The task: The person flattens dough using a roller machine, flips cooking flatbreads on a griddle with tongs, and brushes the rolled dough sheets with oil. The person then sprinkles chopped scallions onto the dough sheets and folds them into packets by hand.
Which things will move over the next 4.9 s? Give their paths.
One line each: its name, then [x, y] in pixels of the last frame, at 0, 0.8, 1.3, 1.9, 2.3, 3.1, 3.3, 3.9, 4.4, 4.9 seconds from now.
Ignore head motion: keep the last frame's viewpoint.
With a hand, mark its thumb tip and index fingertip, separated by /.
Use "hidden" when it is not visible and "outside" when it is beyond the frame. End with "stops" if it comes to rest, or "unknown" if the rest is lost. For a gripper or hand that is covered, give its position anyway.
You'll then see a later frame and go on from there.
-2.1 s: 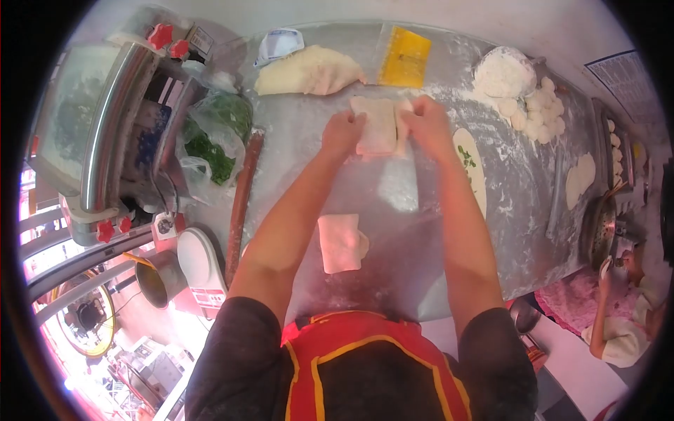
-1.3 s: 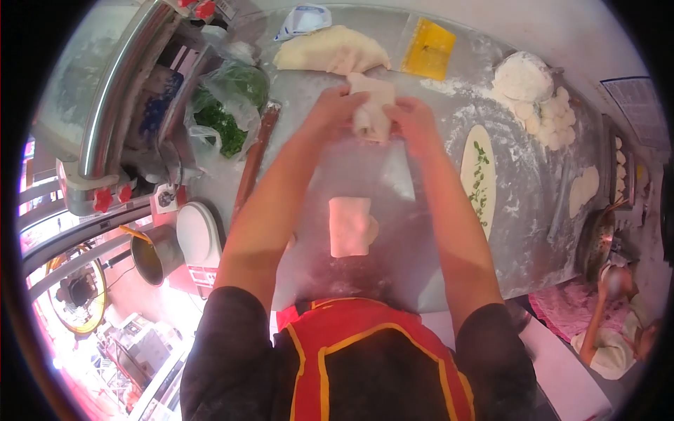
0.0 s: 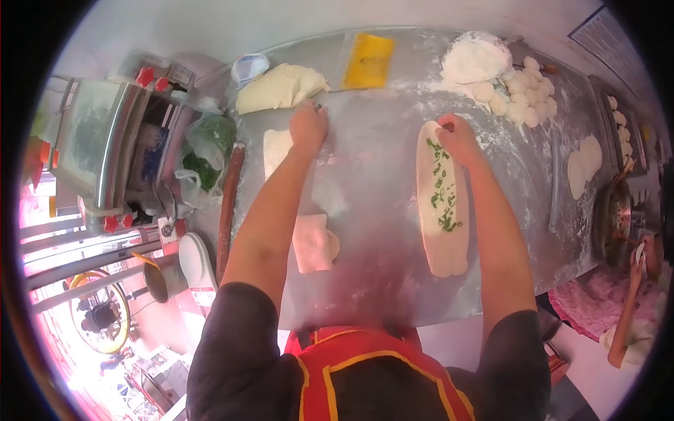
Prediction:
dough sheet with scallion filling: [443, 199] [446, 205] [453, 220] [455, 229] [448, 239] [434, 252] [434, 252] [434, 252] [444, 240] [437, 253]
left hand: [321, 107]/[316, 106] [414, 142]/[417, 135] [427, 187]/[432, 179] [432, 187]/[434, 176] [425, 245]/[434, 229] [300, 278]/[295, 271] [306, 280]/[301, 273] [366, 266]/[366, 256] [428, 246]/[437, 225] [371, 260]/[358, 237]
right hand: [439, 129]/[441, 123] [441, 135]/[438, 128] [459, 189]/[452, 180] [462, 187]/[459, 175] [460, 222]/[451, 205] [323, 182]/[319, 150] [324, 183]/[318, 153] [443, 236]/[438, 208] [450, 252]/[456, 220] [342, 190]/[339, 160]

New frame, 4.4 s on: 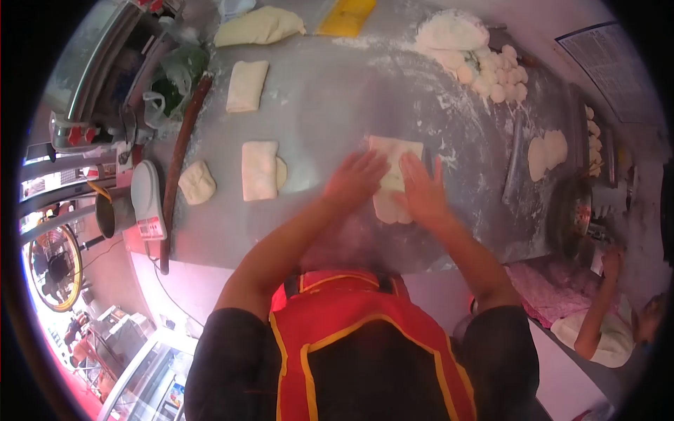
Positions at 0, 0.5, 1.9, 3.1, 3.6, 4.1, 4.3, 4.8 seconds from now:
dough sheet with scallion filling: [393, 180] [384, 192] [397, 186] [385, 194] [317, 158] [317, 159] [317, 159] [321, 163]
left hand: [376, 185]/[387, 165] [316, 194]/[306, 168] [378, 157]/[384, 146] [372, 199]/[365, 190] [308, 167]/[299, 157] [306, 168]/[299, 160] [305, 169]/[297, 160] [312, 170]/[308, 167]
right hand: [398, 195]/[407, 163] [298, 119]/[300, 91] [418, 163]/[419, 150] [396, 192]/[394, 179] [413, 47]/[429, 35] [367, 86]/[376, 64] [386, 183]/[377, 155] [359, 157]/[367, 140]

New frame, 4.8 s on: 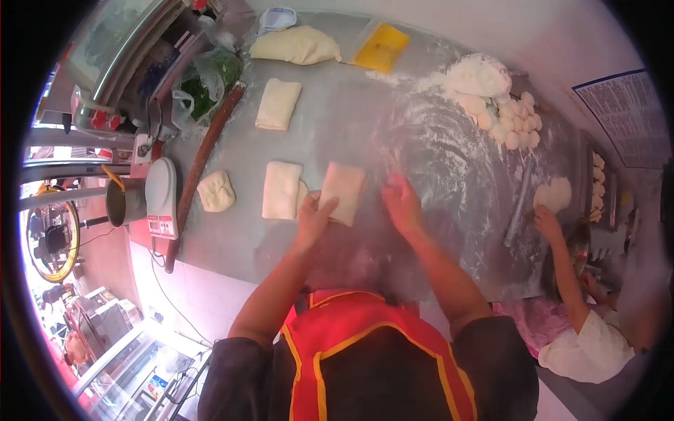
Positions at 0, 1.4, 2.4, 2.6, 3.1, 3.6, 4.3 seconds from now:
dough sheet with scallion filling: [342, 193] hidden [385, 180] [386, 173] [375, 191] [394, 222] [397, 226]
left hand: [333, 199]/[329, 195] [386, 177]/[388, 150] [372, 200]/[383, 179] [376, 195]/[383, 173] [321, 203]/[318, 191] [386, 203]/[380, 194] [382, 246]/[396, 230]
right hand: [380, 193]/[388, 177] [379, 183]/[393, 156] [382, 200]/[390, 181] [384, 194]/[390, 173] [362, 175]/[366, 163] [415, 223]/[428, 220] [396, 251]/[403, 235]

